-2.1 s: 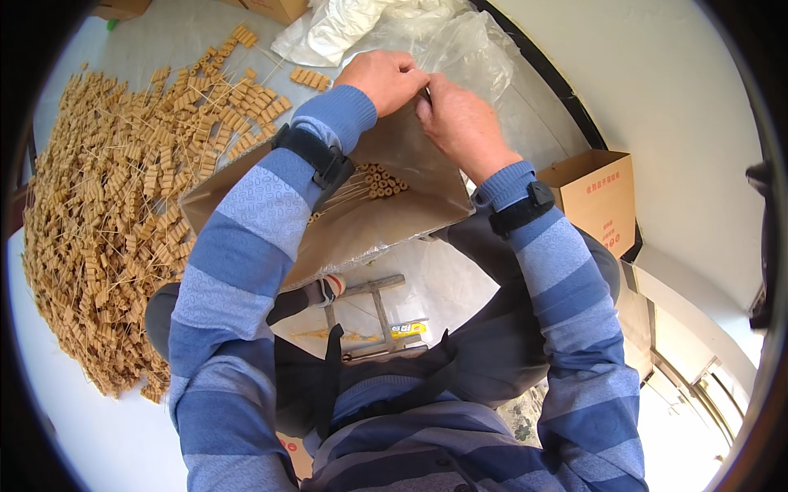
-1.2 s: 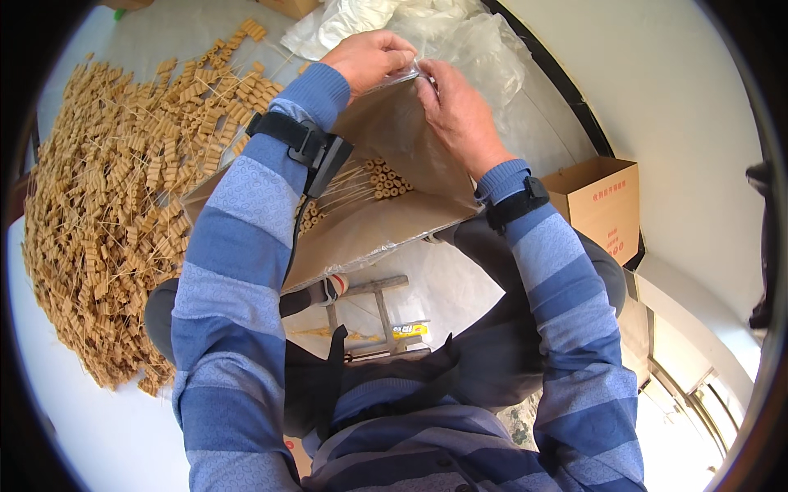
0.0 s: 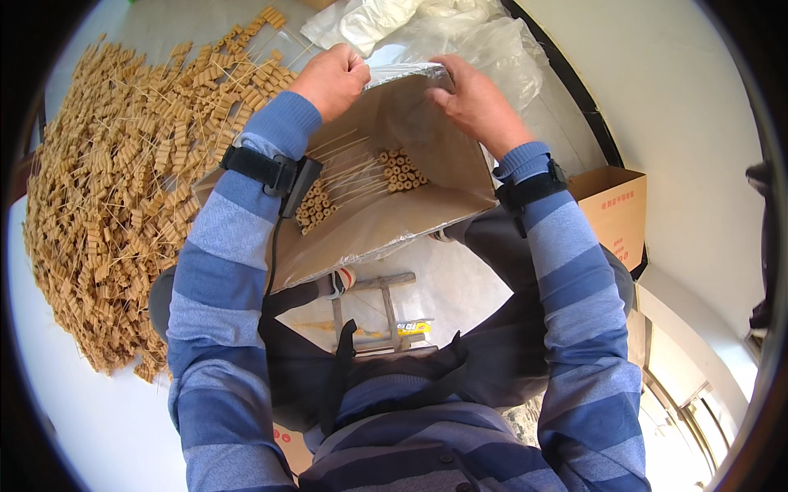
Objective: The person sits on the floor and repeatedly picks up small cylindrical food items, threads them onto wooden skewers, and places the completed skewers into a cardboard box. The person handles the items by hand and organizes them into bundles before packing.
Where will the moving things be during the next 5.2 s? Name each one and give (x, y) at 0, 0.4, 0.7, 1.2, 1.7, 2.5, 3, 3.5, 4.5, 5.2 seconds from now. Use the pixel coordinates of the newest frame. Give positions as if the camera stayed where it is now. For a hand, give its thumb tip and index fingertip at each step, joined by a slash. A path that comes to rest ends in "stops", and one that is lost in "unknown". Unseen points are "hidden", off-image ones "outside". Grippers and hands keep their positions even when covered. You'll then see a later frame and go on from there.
open cardboard box with plastic liner: (367, 178) (359, 182) (367, 185) (342, 189) (326, 191) (331, 189) (332, 191) (328, 191) (331, 190) (333, 187)
left hand: (370, 68)/(356, 76) (368, 77)/(357, 76) (350, 149)/(353, 139) (287, 129)/(284, 121) (284, 134)/(279, 121) (284, 127)/(284, 120) (286, 128)/(286, 119) (314, 114)/(309, 104) (320, 112)/(316, 100) (291, 114)/(279, 113)
right hand: (428, 82)/(434, 64) (439, 82)/(450, 77) (438, 92)/(446, 78) (375, 88)/(359, 65) (346, 97)/(342, 87) (372, 67)/(358, 59) (372, 80)/(373, 74) (353, 84)/(352, 77) (339, 92)/(338, 85) (338, 102)/(330, 82)

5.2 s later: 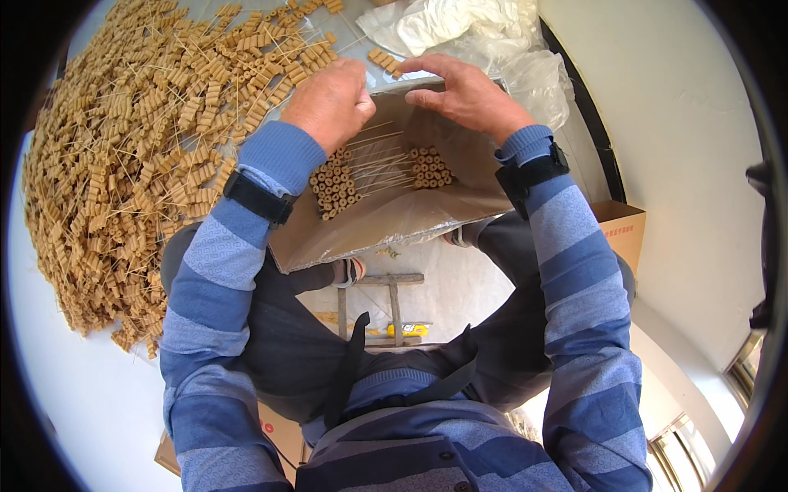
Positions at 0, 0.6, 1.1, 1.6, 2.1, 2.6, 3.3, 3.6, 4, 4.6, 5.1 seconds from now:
open cardboard box with plastic liner: (387, 170) (383, 171) (373, 174) (371, 176) (375, 165) (379, 162) (379, 164) (381, 162) (385, 166) (392, 158) (397, 166)
left hand: (362, 92)/(351, 87) (323, 111)/(320, 102) (287, 117)/(282, 116) (265, 134)/(259, 120) (258, 139)/(238, 121) (259, 119)/(244, 116) (241, 104)/(244, 116) (247, 108)/(249, 118) (259, 131)/(245, 125) (445, 154)/(443, 145) (437, 154)/(435, 144)
right hand: (409, 93)/(403, 72) (398, 100)/(393, 78) (373, 106)/(369, 86) (374, 105)/(375, 91) (384, 98)/(395, 89) (390, 98)/(403, 90) (392, 97)/(404, 90) (392, 95)/(402, 84) (470, 84)/(472, 55) (497, 166)/(507, 169) (495, 174)/(512, 173)

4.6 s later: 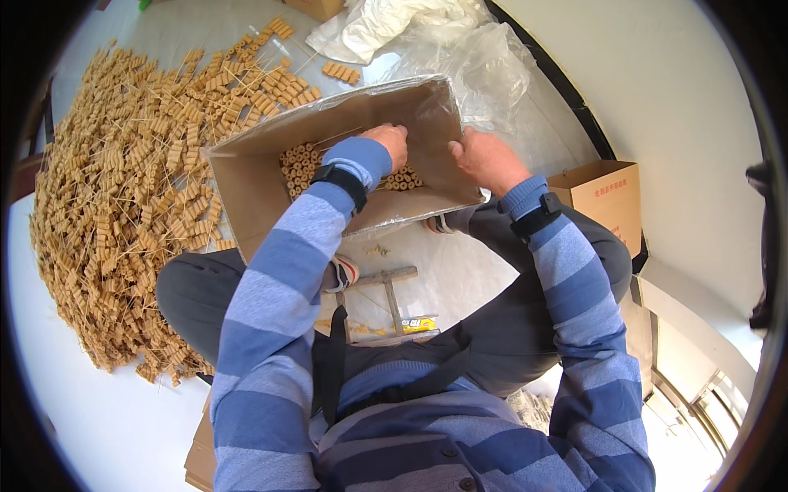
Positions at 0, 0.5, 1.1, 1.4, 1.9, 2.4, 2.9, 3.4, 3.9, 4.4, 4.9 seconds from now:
open cardboard box with plastic liner: (351, 160) (348, 170) (344, 150) (344, 142) (343, 132) (351, 135) (353, 124) (344, 104) (351, 98) (353, 110) (360, 108)
left hand: (403, 145)/(402, 137) (398, 147)/(397, 138) (165, 328)/(164, 320) (233, 319)/(235, 314) (306, 329)/(311, 337) (250, 278)/(239, 280) (251, 278)/(240, 281) (215, 323)/(228, 348) (233, 299)/(231, 315) (245, 297)/(237, 305) (277, 271)/(283, 271)
right hand: (452, 145)/(467, 146) (450, 152)/(470, 148) (372, 244)/(376, 225) (329, 277)/(331, 257) (318, 293)/(316, 275) (322, 291)/(320, 272) (336, 276)/(334, 260) (354, 265)/(355, 251) (360, 260)/(357, 243) (349, 268)/(351, 250) (359, 267)/(361, 251)

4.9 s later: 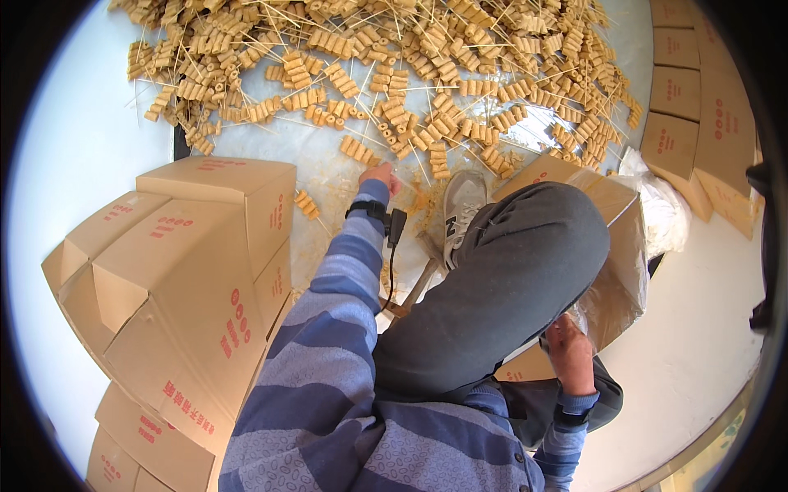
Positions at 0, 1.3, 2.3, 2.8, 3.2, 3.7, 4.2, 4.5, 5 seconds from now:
bunch of food skewers: hidden (366, 108) (336, 108) (328, 78) (479, 253) (520, 305) (568, 339) (676, 333) (592, 361)
left hand: (385, 161)/(387, 167) (377, 116)/(374, 118) (369, 114)/(375, 117) (381, 172)/(395, 167) (459, 382)/(466, 366) (479, 401)/(482, 391) (498, 416)/(492, 406) (492, 420)/(489, 413) (534, 415)/(553, 408)
right hand: (551, 328)/(555, 319) (546, 331)/(551, 321) (587, 321)/(585, 310) (566, 354)/(566, 336) (675, 287)/(608, 183) (619, 365)/(577, 321) (544, 387)/(498, 369) (636, 372)/(605, 359) (577, 382)/(545, 389)

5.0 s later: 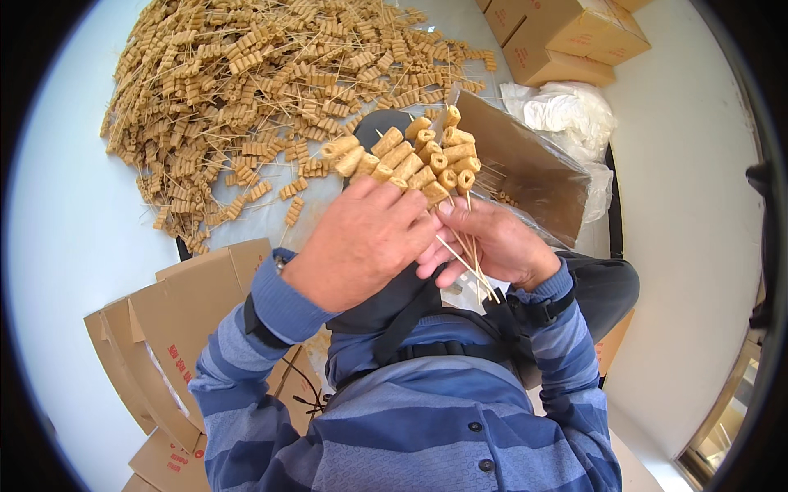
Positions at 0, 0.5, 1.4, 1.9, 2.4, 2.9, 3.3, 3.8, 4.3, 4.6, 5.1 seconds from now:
bunch of food skewers: (412, 166) (495, 135) (481, 134) (505, 186) (539, 219) (532, 225) (536, 229) (535, 221) (509, 229) (500, 223) (498, 234)
single food skewer: (294, 213) (294, 213) (280, 192) (371, 181) (478, 192) (472, 185) (487, 190) (493, 218) (472, 234) (459, 223) (467, 242)
left hand: (412, 241)/(422, 224) (345, 201)/(340, 182) (278, 183)/(281, 178) (334, 146)/(379, 131) (455, 165)/(474, 127) (443, 159)/(469, 125) (467, 171)/(481, 132) (479, 213)/(493, 153) (454, 223)/(497, 196) (447, 213)/(483, 179) (456, 231)/(497, 199)
right hand: (447, 203)/(431, 231) (500, 189)/(488, 207) (488, 185)/(473, 203) (494, 242)/(471, 261) (520, 275)/(495, 290) (507, 281)/(497, 276) (514, 279)/(487, 280) (514, 264)/(485, 277) (506, 275)/(479, 295) (518, 264)/(488, 284) (511, 279)/(498, 329)

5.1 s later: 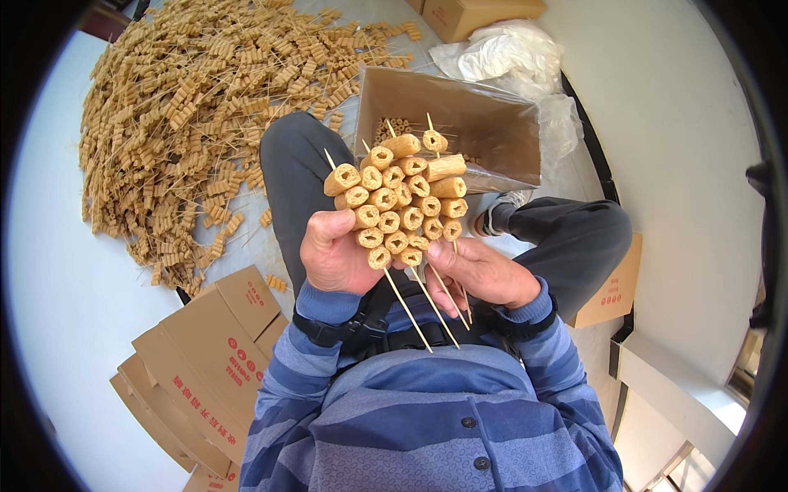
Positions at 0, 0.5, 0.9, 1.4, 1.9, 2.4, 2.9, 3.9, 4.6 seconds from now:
bunch of food skewers: (400, 199) (361, 191) (385, 195) (390, 195) (400, 187) (371, 181) (385, 178) (392, 189) (396, 188)
single food skewer: (363, 218) (342, 205) (355, 221) (357, 219) (371, 208) (349, 198) (362, 202) (364, 213) (375, 209)
left hand: (338, 211)/(395, 164) (326, 201)/(373, 141) (335, 223)/(395, 155) (337, 212)/(400, 145) (355, 201)/(418, 137) (336, 198)/(386, 135) (351, 199)/(390, 134) (350, 210)/(402, 144) (365, 199)/(420, 136)
right hand: (433, 243)/(443, 299) (457, 216)/(448, 223) (439, 239)/(430, 251) (451, 242)/(425, 291) (439, 218)/(425, 271) (447, 207)/(445, 207) (456, 202)/(470, 197) (446, 203)/(445, 161) (442, 205)/(440, 165)

